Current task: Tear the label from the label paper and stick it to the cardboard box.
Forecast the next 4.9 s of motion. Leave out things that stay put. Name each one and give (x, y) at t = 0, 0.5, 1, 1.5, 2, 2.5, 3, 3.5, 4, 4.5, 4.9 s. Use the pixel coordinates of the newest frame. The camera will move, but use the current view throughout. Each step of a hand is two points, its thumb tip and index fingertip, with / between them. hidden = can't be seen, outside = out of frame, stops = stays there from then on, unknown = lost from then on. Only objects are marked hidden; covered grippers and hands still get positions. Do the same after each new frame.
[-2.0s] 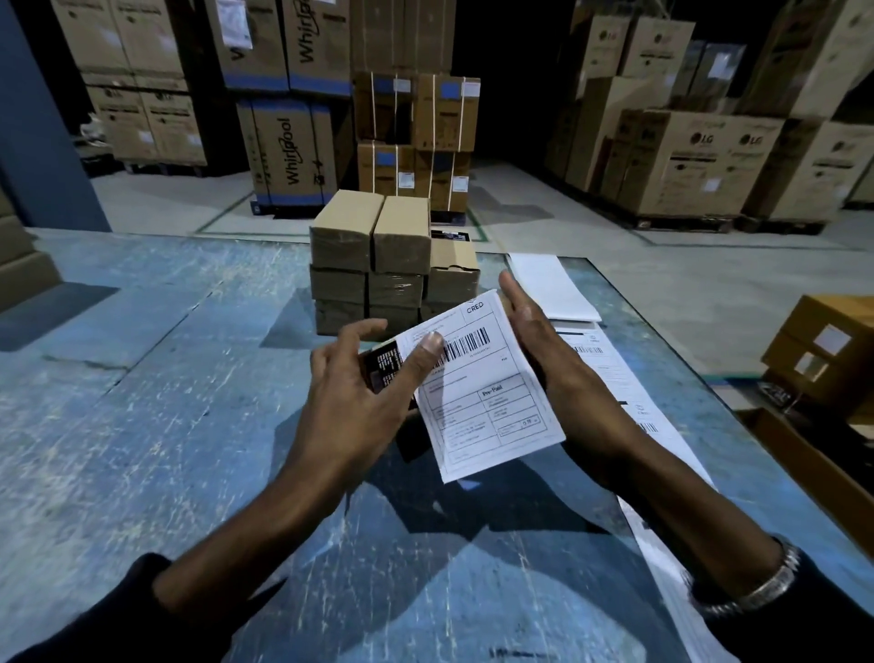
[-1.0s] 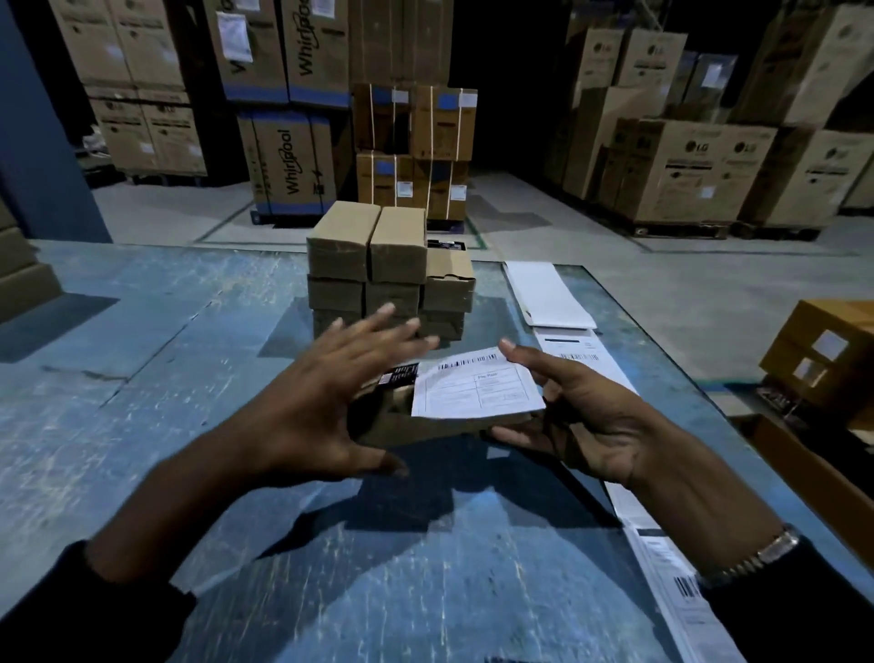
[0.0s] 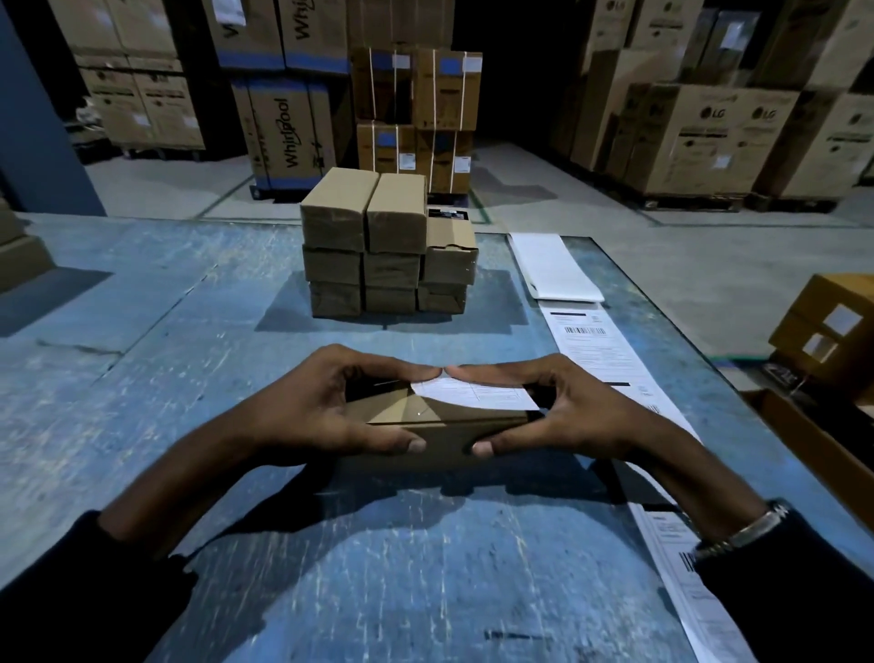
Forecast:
small cardboard box with white shipping label: (437, 424) (438, 425) (429, 417) (423, 415) (422, 415) (422, 412) (423, 418) (424, 415) (414, 395) (447, 374) (443, 368)
left hand: (413, 444)/(440, 373) (412, 437)/(431, 398) (414, 432)/(418, 422) (418, 431)/(416, 366) (441, 406)/(429, 388) (423, 422)/(426, 384) (421, 413)/(425, 354) (429, 426)/(426, 371) (411, 405)/(409, 354) (444, 419)/(415, 357) (445, 422)/(414, 353)
right hand: (487, 450)/(454, 369) (507, 456)/(461, 381) (476, 449)/(447, 394) (469, 360)/(456, 371) (462, 404)/(454, 381) (467, 417)/(459, 374) (520, 430)/(470, 365) (465, 430)/(446, 382) (500, 384)/(473, 357) (514, 302)/(486, 288) (504, 300)/(483, 278)

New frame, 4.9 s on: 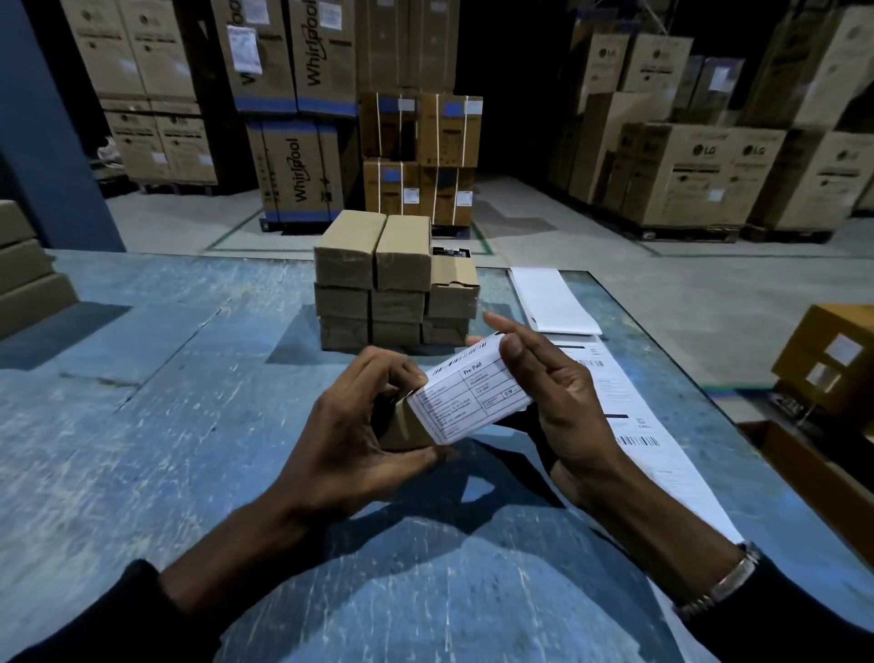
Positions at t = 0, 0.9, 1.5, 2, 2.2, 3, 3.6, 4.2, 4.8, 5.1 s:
small cardboard box with white shipping label: (448, 402) (454, 404) (447, 385) (445, 391) (444, 392) (445, 386) (440, 406) (452, 433) (266, 448) (147, 464)
left hand: (449, 453)/(420, 387) (457, 455)/(425, 383) (452, 415)/(444, 341) (435, 399)/(437, 340) (433, 401)/(439, 346) (456, 411)/(432, 324) (491, 447)/(431, 348) (466, 457)/(454, 385) (326, 426)/(298, 398) (216, 428)/(180, 410)
right hand: (503, 340)/(484, 317) (503, 344)/(483, 329) (456, 393)/(458, 327) (460, 415)/(457, 314) (453, 433)/(462, 315) (484, 346)/(460, 322) (477, 330)/(448, 330) (504, 362)/(470, 365) (448, 419)/(444, 393) (438, 431)/(438, 415)

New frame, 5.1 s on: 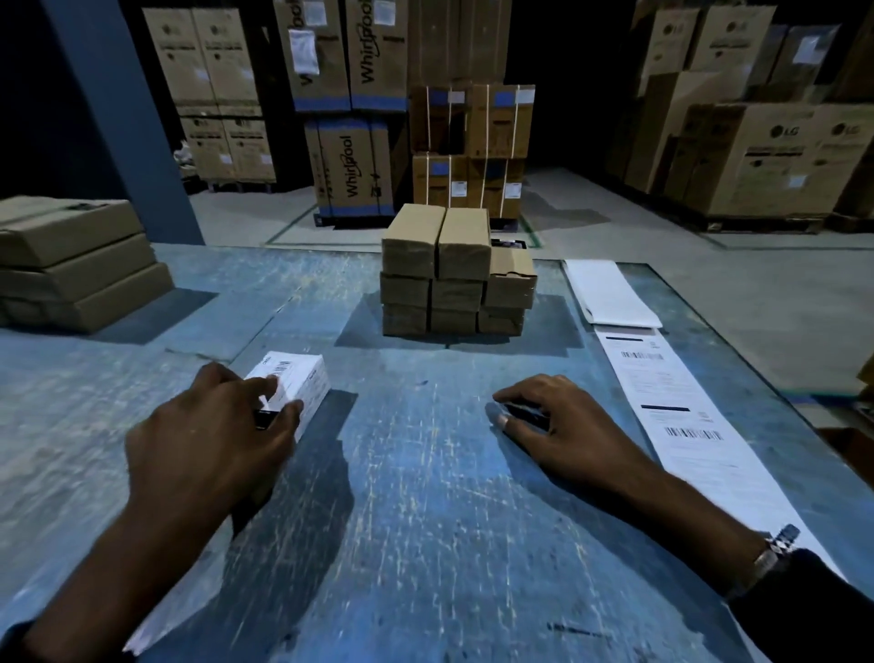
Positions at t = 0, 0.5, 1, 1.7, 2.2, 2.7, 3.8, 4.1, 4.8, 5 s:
small cardboard box with white shipping label: (266, 417) (346, 453) stops
small cardboard box with black sticker: (412, 239) (412, 239) (411, 237) (406, 239) (394, 263) (468, 357) (532, 454) (522, 453) (489, 457) (488, 463)
left hand: (303, 398)/(271, 381) (391, 345)/(350, 302) (432, 220)/(396, 254) (384, 237)/(381, 238) (370, 258)/(364, 267) (445, 425)/(421, 323) (509, 431)/(489, 442) (501, 468)/(498, 358) (488, 458)/(478, 411) (510, 449)/(487, 415)
right hand: (496, 412)/(495, 398) (500, 414)/(495, 405) (503, 414)/(498, 402) (505, 412)/(496, 408) (503, 411)/(497, 405) (571, 314)/(523, 331) (525, 403)/(526, 359) (565, 488)/(520, 383) (556, 436)/(521, 389) (583, 404)/(566, 375)

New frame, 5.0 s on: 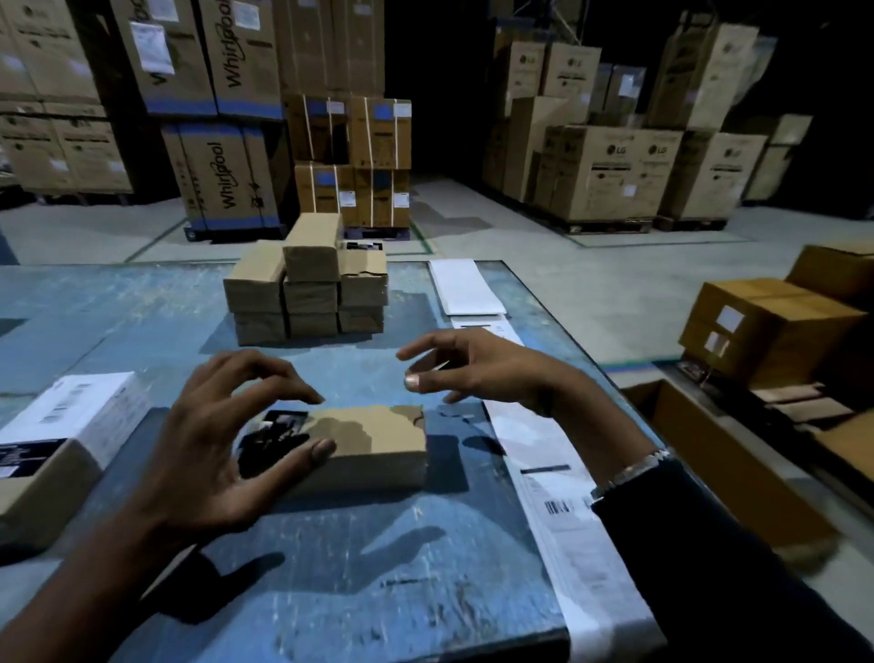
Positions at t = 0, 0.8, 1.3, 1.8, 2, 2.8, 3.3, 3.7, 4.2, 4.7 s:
left hand: (325, 428)/(316, 403) outside/(609, 649) (606, 630)/(618, 630) (595, 637)/(607, 633) (592, 639)/(603, 636) (593, 626)/(612, 622) (589, 631)/(598, 626) (583, 620)/(600, 629) (589, 621)/(620, 632) (585, 624)/(603, 643)
right hand: (412, 382)/(402, 359) (600, 628)/(589, 601) (612, 603)/(605, 592) (611, 627)/(594, 594) (610, 605)/(607, 601) (603, 605)/(601, 609) (607, 573)/(614, 585) (603, 611)/(600, 601) (600, 602)/(598, 600) (616, 511)/(615, 523)

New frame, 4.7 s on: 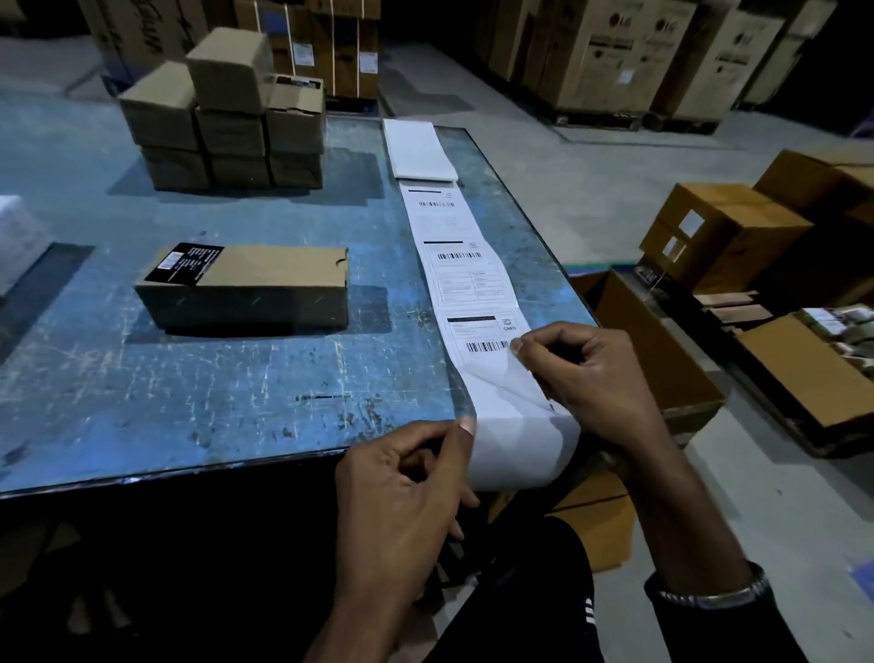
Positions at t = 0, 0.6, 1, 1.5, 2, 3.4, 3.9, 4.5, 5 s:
white barcode shipping label: (497, 361) (509, 354) (531, 330) (561, 292) (493, 188) (275, 216) (276, 244) (283, 259) (286, 269)
left hand: (468, 421)/(479, 433) (502, 395)/(473, 273) (505, 402)/(435, 243) (516, 410)/(441, 244) (458, 279)/(426, 248) (223, 143)/(242, 158) (242, 184)/(258, 207) (242, 216)/(256, 233) (247, 230)/(259, 246)
right hand: (518, 346)/(516, 356) (530, 318)/(529, 332) (558, 287)/(555, 297) (612, 254)/(610, 268) (560, 175)/(558, 175) (326, 265)/(342, 272) (320, 299)/(351, 281) (317, 303)/(350, 293) (326, 314)/(343, 305)

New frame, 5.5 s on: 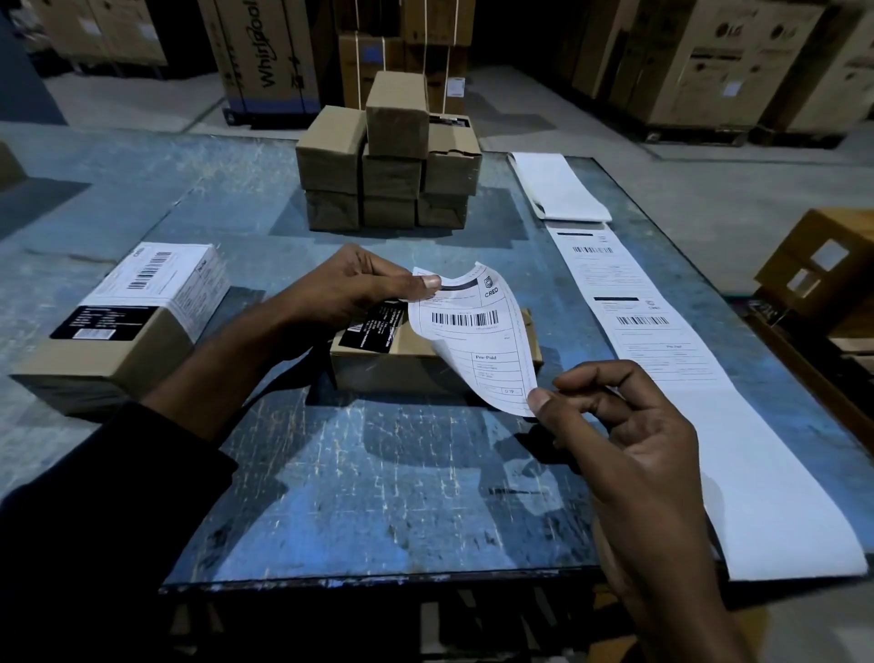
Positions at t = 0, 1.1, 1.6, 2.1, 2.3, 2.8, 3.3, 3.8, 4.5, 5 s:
small cardboard box with black sticker: (430, 353) (430, 353) (430, 353) (433, 353) (417, 358) (438, 353) (436, 352) (426, 354) (440, 351) (411, 196)
white barcode shipping label: (474, 335) (469, 340) (464, 299) (460, 347) (423, 331) (423, 331) (476, 328) (459, 308) (468, 347) (435, 191)
left hand: (429, 291)/(432, 304) (433, 297)/(425, 309) (398, 296)/(374, 302) (375, 301)/(374, 302) (381, 301)/(372, 301) (375, 298)/(376, 301) (377, 298)/(377, 300) (372, 298)/(377, 301) (370, 390)/(399, 324) (356, 265)/(364, 150)
right hand: (537, 399)/(564, 398) (544, 384)/(567, 413) (381, 293)/(384, 313) (498, 320)/(553, 282) (356, 288)/(411, 224) (516, 293)/(551, 272) (342, 332)/(378, 286) (392, 329)/(414, 272) (532, 285)/(497, 356) (487, 121)/(475, 138)

